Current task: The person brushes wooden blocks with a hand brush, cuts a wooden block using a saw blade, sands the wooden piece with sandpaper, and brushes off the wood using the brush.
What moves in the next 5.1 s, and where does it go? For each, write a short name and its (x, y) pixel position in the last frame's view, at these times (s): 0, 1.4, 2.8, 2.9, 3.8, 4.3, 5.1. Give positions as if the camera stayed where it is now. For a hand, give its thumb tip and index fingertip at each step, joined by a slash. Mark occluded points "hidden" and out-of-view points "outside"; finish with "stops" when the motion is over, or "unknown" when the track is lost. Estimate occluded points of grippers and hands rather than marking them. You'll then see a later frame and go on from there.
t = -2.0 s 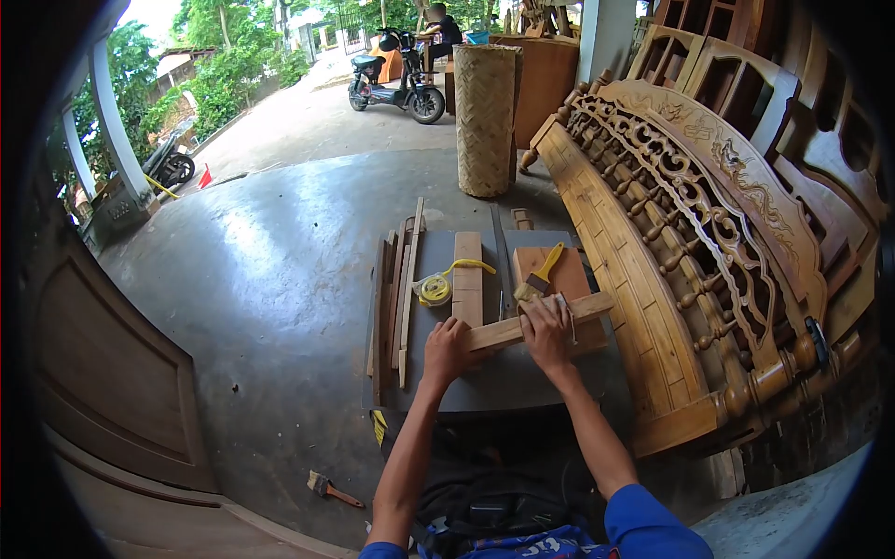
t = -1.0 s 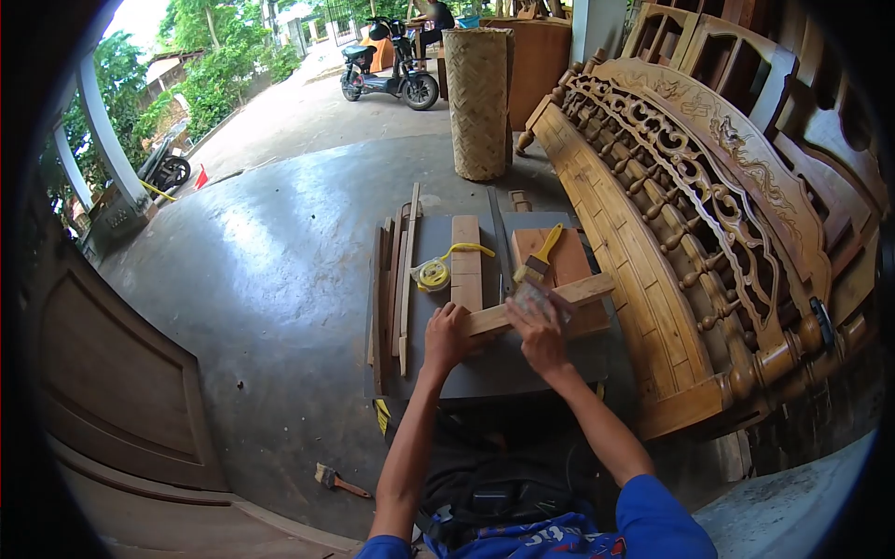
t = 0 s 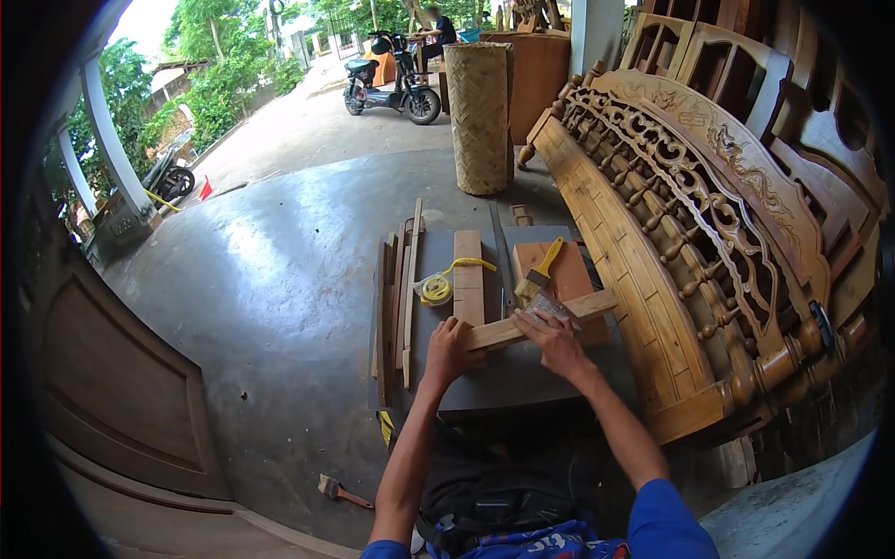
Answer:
sandpaper block: (550, 312) (543, 317) (530, 324) (560, 315) (530, 317) (534, 321) (539, 322)
right hand: (543, 341)/(516, 319) (527, 337)/(521, 311) (518, 345)/(504, 321) (539, 333)/(533, 307) (521, 339)/(509, 315) (522, 352)/(510, 329) (522, 352)/(506, 332)

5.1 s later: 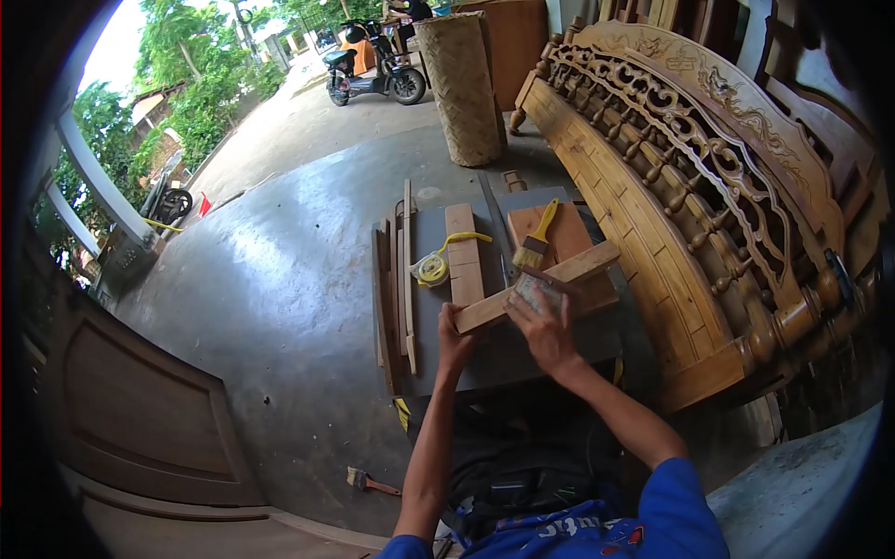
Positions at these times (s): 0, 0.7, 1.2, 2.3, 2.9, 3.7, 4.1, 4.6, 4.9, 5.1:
sandpaper block: (540, 291) (541, 287) (545, 284) (520, 301) (523, 296) (538, 291) (537, 287) (545, 285) (580, 260) (581, 260)
left hand: (484, 324)/(464, 313) (486, 326)/(465, 311) (485, 324)/(463, 311) (483, 327)/(466, 314) (485, 326)/(465, 314) (488, 325)/(469, 313) (482, 326)/(470, 309) (506, 296)/(495, 298) (507, 303)/(490, 305) (509, 315)/(492, 303)
right hand: (526, 324)/(507, 305) (530, 313)/(509, 286) (524, 310)/(506, 282) (497, 326)/(488, 303) (516, 327)/(502, 307) (524, 316)/(508, 292) (544, 308)/(527, 278) (553, 312)/(526, 284) (566, 291)/(564, 249) (555, 289)/(557, 252)

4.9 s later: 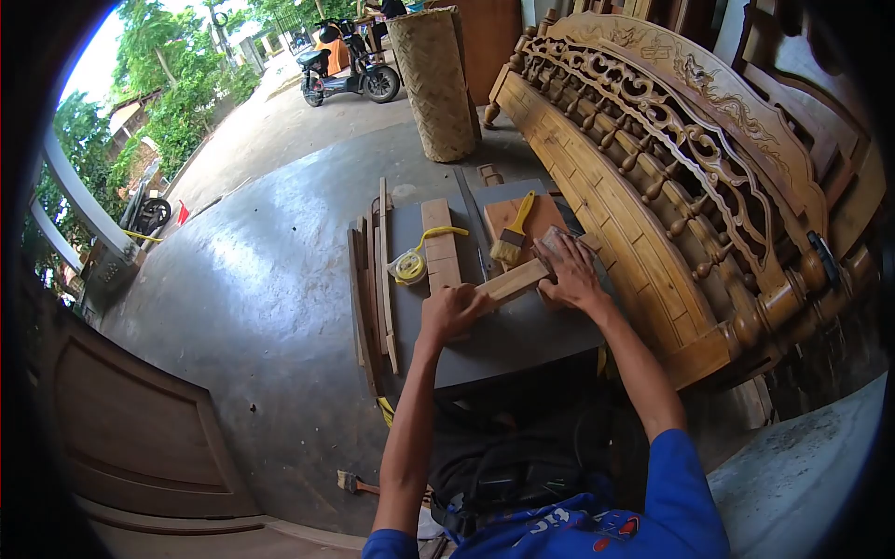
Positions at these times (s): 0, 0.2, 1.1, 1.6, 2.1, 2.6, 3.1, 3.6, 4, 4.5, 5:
long wooden piece: (529, 273) (527, 276) (534, 271) (537, 274) (530, 272) (525, 271) (519, 277) stops
sandpaper block: (557, 250) (558, 251) (520, 275) (593, 242) (520, 279) (560, 251) (516, 254) (519, 260) (538, 253) (365, 266) (386, 271)
left hand: (484, 297)/(468, 299) (488, 308)/(469, 297) (478, 309)/(469, 293) (485, 310)/(475, 284) (486, 302)/(468, 287) (488, 304)/(466, 294) (479, 310)/(466, 288) (454, 324)/(441, 305) stops
right hand: (544, 282)/(540, 240) (533, 280)/(533, 244) (499, 299)/(492, 272) (569, 248)/(571, 226) (509, 303)/(508, 276) (534, 268)/(532, 247) (501, 276)/(493, 256) (501, 279)/(494, 263) (516, 266)/(517, 255) (364, 271)/(369, 265) (491, 210)/(506, 188)

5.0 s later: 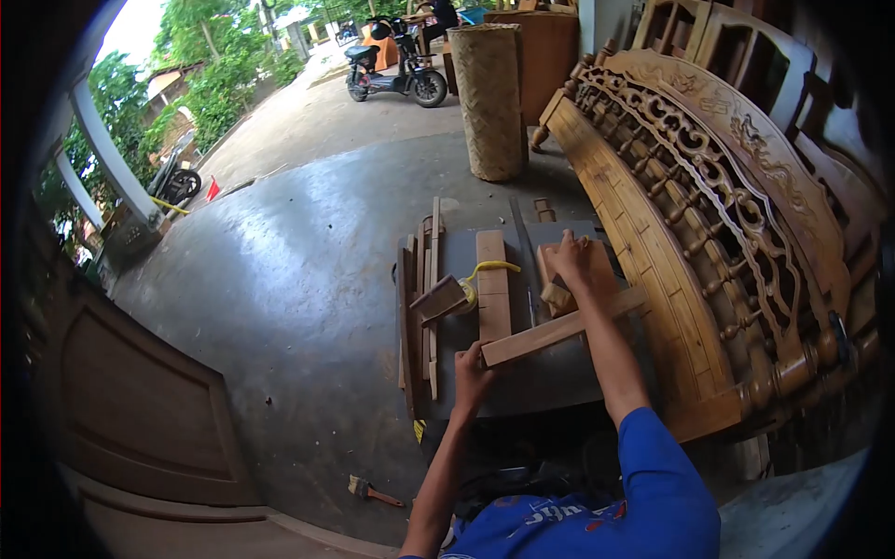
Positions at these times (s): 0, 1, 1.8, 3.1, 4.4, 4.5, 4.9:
yellow-handled brush: (564, 277) (568, 333) (609, 296) (508, 343) (639, 297) (657, 283) (638, 322)
right hand: (546, 251)/(563, 231) (557, 334)/(554, 330) (594, 300)/(596, 293) (497, 339)/(502, 335) (629, 296)/(631, 293) (641, 286)/(645, 283) (631, 325)/(624, 322)

